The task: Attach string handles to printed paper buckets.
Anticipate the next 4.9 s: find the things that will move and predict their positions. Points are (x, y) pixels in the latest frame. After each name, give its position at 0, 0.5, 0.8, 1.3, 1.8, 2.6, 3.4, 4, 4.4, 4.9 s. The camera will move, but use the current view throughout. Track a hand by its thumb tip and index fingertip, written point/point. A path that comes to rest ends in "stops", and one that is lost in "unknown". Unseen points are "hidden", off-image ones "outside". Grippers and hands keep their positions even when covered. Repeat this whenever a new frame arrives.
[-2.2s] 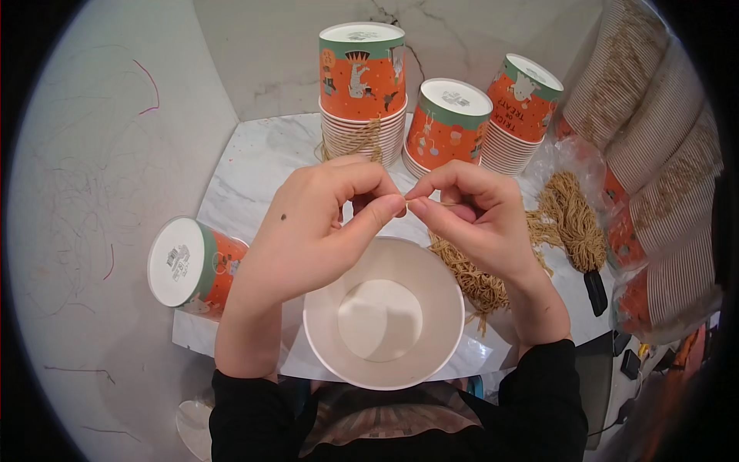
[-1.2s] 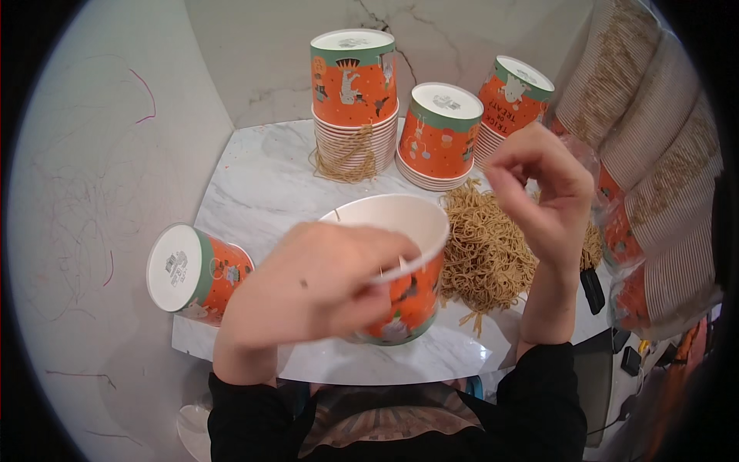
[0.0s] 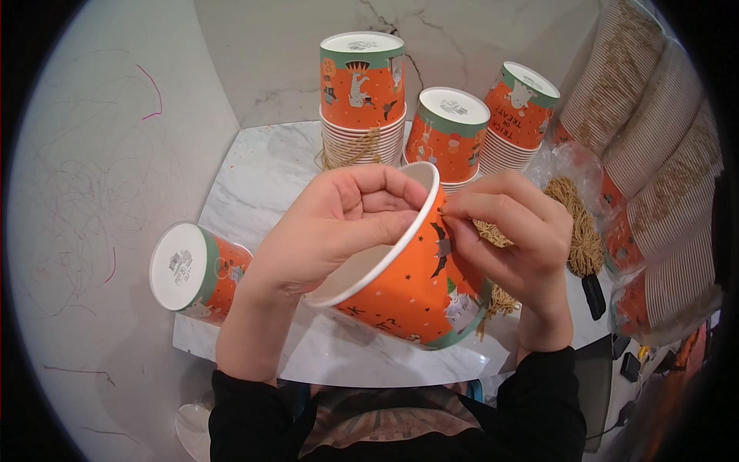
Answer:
orange printed paper bucket: (398, 266) (390, 261) (367, 255) (411, 310) (416, 321) (425, 298) stops
tan string handle: (445, 211) (430, 211) (422, 214) (424, 224) (411, 241) (407, 226) (371, 294) (376, 280) stops
left hand: (411, 215)/(424, 199) (413, 222)/(420, 212) (409, 228)/(398, 219) (400, 239)/(397, 227) (397, 241)/(384, 235) (400, 228)/(402, 192) (363, 223)/(358, 218) (393, 212)/(388, 203) (404, 215)/(400, 210) (398, 224)/(401, 214)
right hand: (462, 220)/(455, 208) (448, 227)/(447, 212) (438, 227)/(441, 212) (438, 223)/(431, 217) (423, 232)/(413, 232) (414, 229)/(413, 224) (414, 216)/(414, 210) (414, 206)/(410, 195) (413, 212)/(411, 192) (419, 215)/(417, 197)

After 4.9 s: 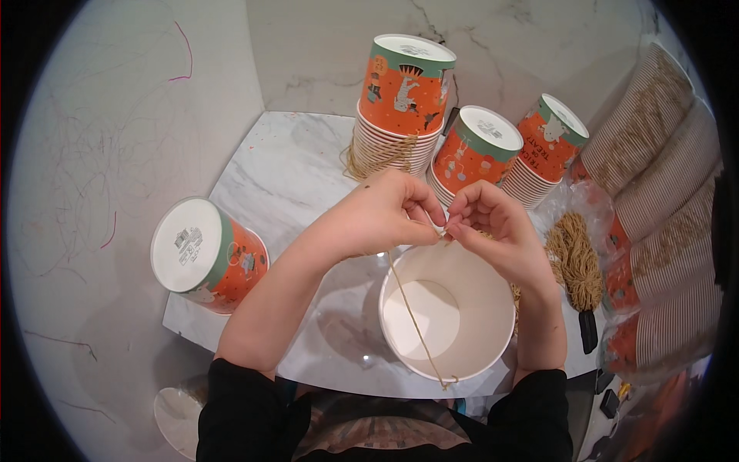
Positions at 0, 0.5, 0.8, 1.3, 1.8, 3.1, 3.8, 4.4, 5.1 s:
orange printed paper bucket: (447, 311) (443, 313) (439, 312) (440, 311) (439, 312) (425, 336) (419, 330) (386, 351) (389, 348)
tan string handle: (403, 292) (403, 292) (405, 292) (406, 283) (407, 284) (392, 323) (381, 312) (360, 325) (365, 323)
left hand: (431, 237)/(432, 227) (438, 237)/(437, 239) (432, 230)/(434, 234) (427, 219)/(428, 224) (434, 223)/(433, 223) (403, 247)/(405, 243) (385, 247)/(382, 237) stops
right hand: (453, 230)/(453, 212) (455, 232)/(458, 216) (455, 243)/(448, 233) (432, 242)/(440, 228) (445, 233)/(450, 226) (419, 261)/(423, 248) (409, 248)/(408, 239) (404, 256)/(402, 247) (398, 252)/(401, 244)

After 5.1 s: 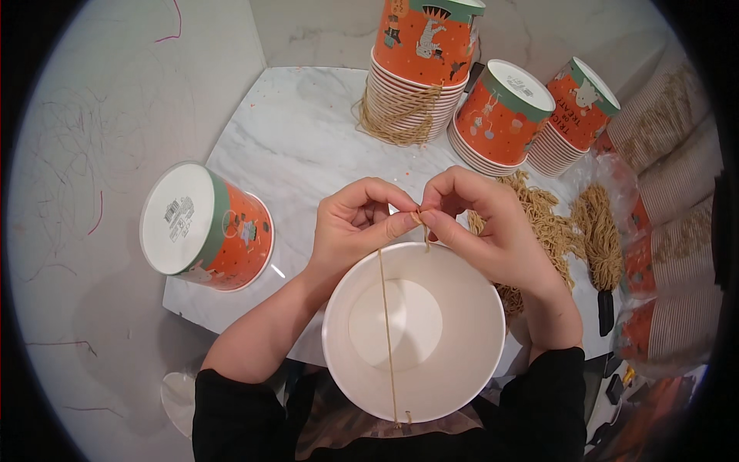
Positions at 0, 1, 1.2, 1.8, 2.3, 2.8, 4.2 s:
orange printed paper bucket: (413, 331) (430, 315) stops
tan string handle: (386, 303) (407, 291) stops
left hand: (411, 218)/(408, 206) (401, 220)/(408, 217) (404, 215)/(409, 213) (407, 207)/(412, 206) (411, 204)/(422, 190) (409, 210)/(414, 203) (400, 202)/(408, 204)
right hand: (426, 218)/(429, 210) (428, 205)/(422, 205) (423, 212)/(421, 209) (443, 207)/(433, 190) (440, 206)/(440, 193) (442, 213)/(449, 197) (428, 211)/(433, 208)

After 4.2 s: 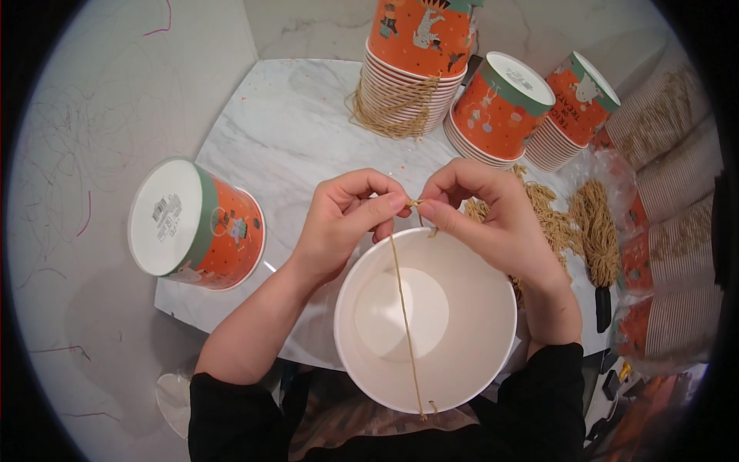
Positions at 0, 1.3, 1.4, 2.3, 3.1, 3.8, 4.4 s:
left hand: (396, 198)/(405, 200) (392, 211)/(404, 198) (393, 212)/(403, 190) (397, 202)/(402, 199) (388, 198)/(395, 200) (405, 203)/(408, 180) (363, 185)/(358, 170)
right hand: (426, 207)/(430, 204) (427, 206)/(430, 204) (425, 206)/(429, 204) (426, 213)/(431, 213) (426, 225)/(428, 218) (419, 202)/(415, 209) (422, 210)/(424, 218)

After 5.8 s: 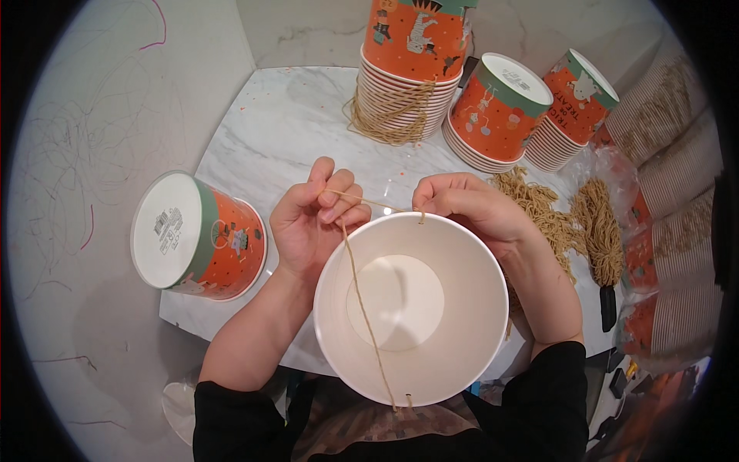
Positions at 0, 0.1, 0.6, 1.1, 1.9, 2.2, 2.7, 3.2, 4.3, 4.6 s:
orange printed paper bucket: (411, 308) (412, 305) (412, 283) (405, 271) (470, 168) (400, 125) (399, 137) (396, 160) (360, 149) (365, 149)
tan string handle: (356, 283) (358, 282) (348, 268) (345, 260) (386, 248) (401, 243) (400, 236) (430, 250) (342, 213) (314, 190)
left hand: (316, 180)/(308, 192) (315, 179)/(307, 192) (311, 159)/(313, 174) (327, 161)/(330, 174) (351, 164)/(394, 161) (313, 158)/(343, 144) (321, 168)/(331, 166) (302, 168)/(279, 149) stops
right hand: (427, 210)/(422, 215) (431, 204)/(426, 211) (470, 197)/(458, 190) (511, 300)/(501, 282) (512, 121)/(487, 111) (499, 108)/(467, 99) (419, 192)/(460, 89) (403, 197)/(433, 109) (396, 189)/(421, 128) (498, 114)/(508, 96)

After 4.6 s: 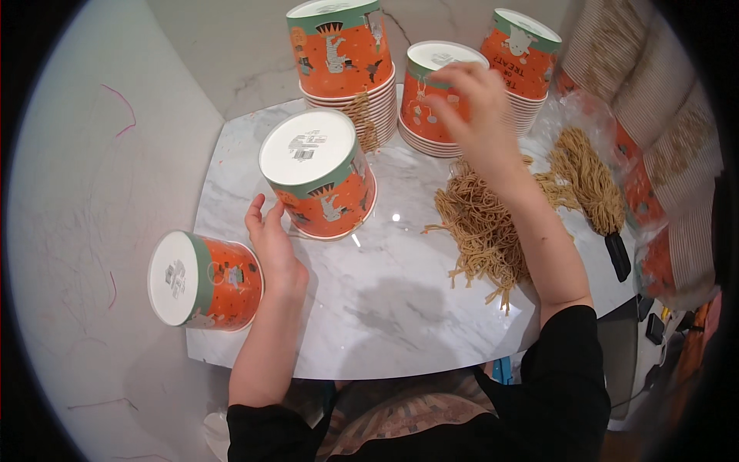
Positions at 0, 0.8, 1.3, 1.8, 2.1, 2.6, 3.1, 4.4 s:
orange printed paper bucket: (318, 173) (318, 173) (318, 173) (318, 173) (290, 175) (264, 166) stops
tan string handle: (293, 236) (293, 236) (293, 236) (293, 236) (300, 238) (274, 230) (283, 238) (283, 238)
orange printed paper bucket: (438, 92) (449, 78) (452, 67) (421, 27) (368, 88) (361, 164) (373, 160) (363, 183)
left hand: (276, 201)/(259, 193) (327, 208)/(267, 182) (335, 216)/(288, 186) (395, 255)/(401, 221) (371, 226)/(351, 185) (295, 202)/(306, 181) (363, 223)/(352, 209) (384, 254)/(346, 223)
right hand: (433, 101)/(436, 80) (476, 78)/(486, 62) (482, 70)/(491, 54) (517, 51)/(526, 26) (477, 81)/(483, 60) (421, 148)/(434, 135) (468, 149)/(468, 131) (423, 234)/(424, 223)

